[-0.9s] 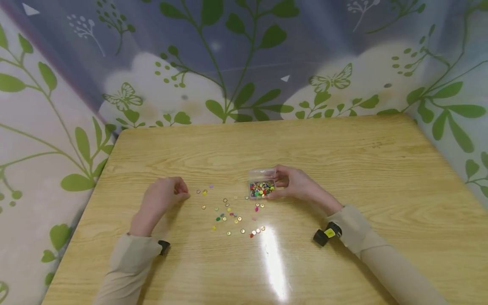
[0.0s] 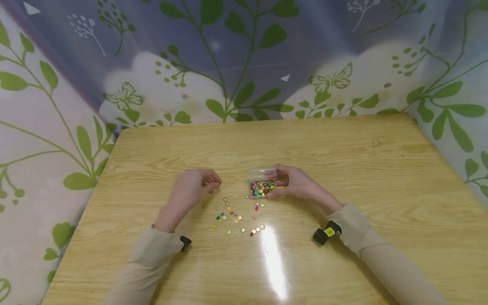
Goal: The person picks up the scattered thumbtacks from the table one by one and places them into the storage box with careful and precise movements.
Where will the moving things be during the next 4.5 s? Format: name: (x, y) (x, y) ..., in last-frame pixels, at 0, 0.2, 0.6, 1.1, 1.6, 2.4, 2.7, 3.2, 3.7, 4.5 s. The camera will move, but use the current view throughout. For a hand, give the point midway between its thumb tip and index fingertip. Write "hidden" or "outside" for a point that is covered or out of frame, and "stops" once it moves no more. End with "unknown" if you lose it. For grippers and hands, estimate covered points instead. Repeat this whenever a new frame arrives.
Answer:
red thumbtack: (220, 184) (234, 183) (254, 180) hidden hidden hidden hidden hidden hidden hidden
pale pink thumbtack: (211, 186) (211, 186) (211, 186) (211, 186) (211, 186) (212, 187) (225, 186) (249, 184) hidden hidden
left hand: (221, 183) (234, 183) (254, 180) (251, 176) (218, 168) (215, 185) (226, 185) (249, 184) (252, 179) (200, 187)

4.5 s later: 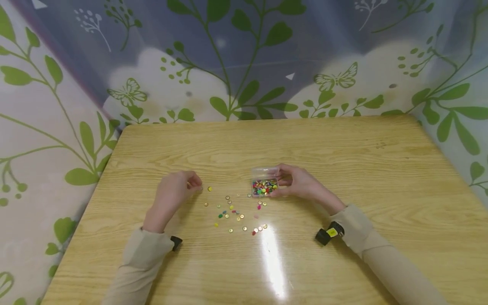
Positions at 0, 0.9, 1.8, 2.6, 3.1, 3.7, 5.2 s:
silver thumbtack: (201, 188) (205, 186) (232, 178) hidden hidden hidden hidden
yellow thumbtack: (210, 189) (210, 189) (210, 189) (210, 189) (210, 189) (212, 188) (260, 182)
left hand: (203, 185) (206, 185) (234, 177) (249, 174) (217, 179) (214, 187) (260, 182)

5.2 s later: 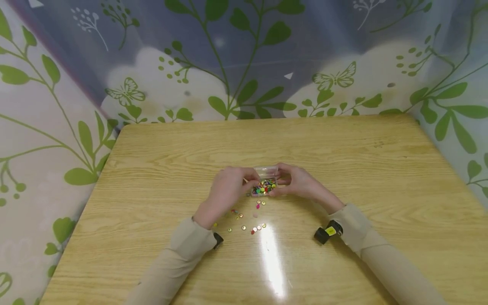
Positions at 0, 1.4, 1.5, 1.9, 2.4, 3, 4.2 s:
pale gold thumbtack: hidden (211, 184) (212, 182) (229, 182) (258, 182) hidden hidden
left hand: (258, 182) (213, 181) (214, 180) (230, 180) (258, 183) (247, 177) (208, 193)

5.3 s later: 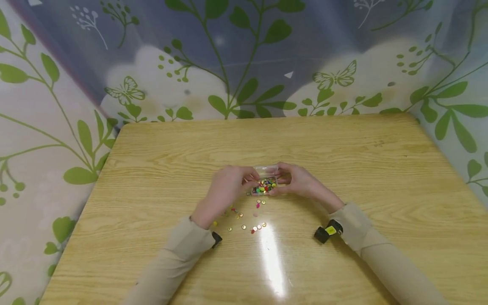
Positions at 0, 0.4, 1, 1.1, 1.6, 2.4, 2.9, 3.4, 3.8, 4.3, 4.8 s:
dark-rimmed metal thumbtack: hidden hidden (227, 196) (227, 195) (227, 184) (259, 177) hidden hidden hidden hidden hidden
silver thumbtack: (228, 200) (228, 200) (228, 200) (228, 200) (228, 200) (228, 200) (228, 200) (228, 200) (225, 192) (246, 183) (256, 176)
left hand: (258, 181) (248, 177) (228, 194) (229, 194) (227, 183) (259, 176) (237, 177) (230, 198) (225, 189) (245, 183) (255, 176)

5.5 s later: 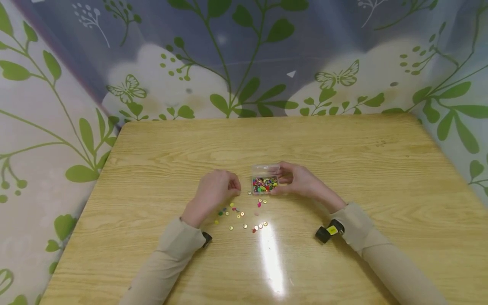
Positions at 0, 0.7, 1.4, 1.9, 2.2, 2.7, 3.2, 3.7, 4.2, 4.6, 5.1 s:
pale gold thumbtack: (239, 191) (252, 183) hidden hidden hidden hidden hidden hidden hidden hidden hidden
green-rimmed thumbtack: (219, 203) (219, 203) (219, 203) (220, 203) (219, 197) (241, 188) (262, 180) hidden hidden hidden hidden
yellow thumbtack: (232, 204) (232, 204) (232, 204) (232, 204) (232, 204) (232, 204) (232, 204) (232, 204) (232, 204) (233, 193) (261, 182)
left hand: (240, 190) (252, 182) (239, 176) (223, 198) (221, 194) (240, 185) (260, 178) (242, 186) (234, 204) (235, 193) (259, 181)

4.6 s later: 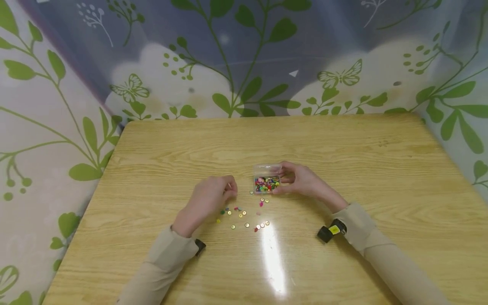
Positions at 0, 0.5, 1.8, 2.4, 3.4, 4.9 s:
yellow thumbtack: (235, 192) (263, 181) hidden hidden hidden hidden
blue thumbtack: (227, 209) hidden (228, 209) (241, 189) hidden hidden
gold thumbtack: (230, 213) hidden hidden hidden hidden (248, 185)
left hand: (238, 193) (261, 181) (229, 204) (241, 188) (255, 178) (248, 184)

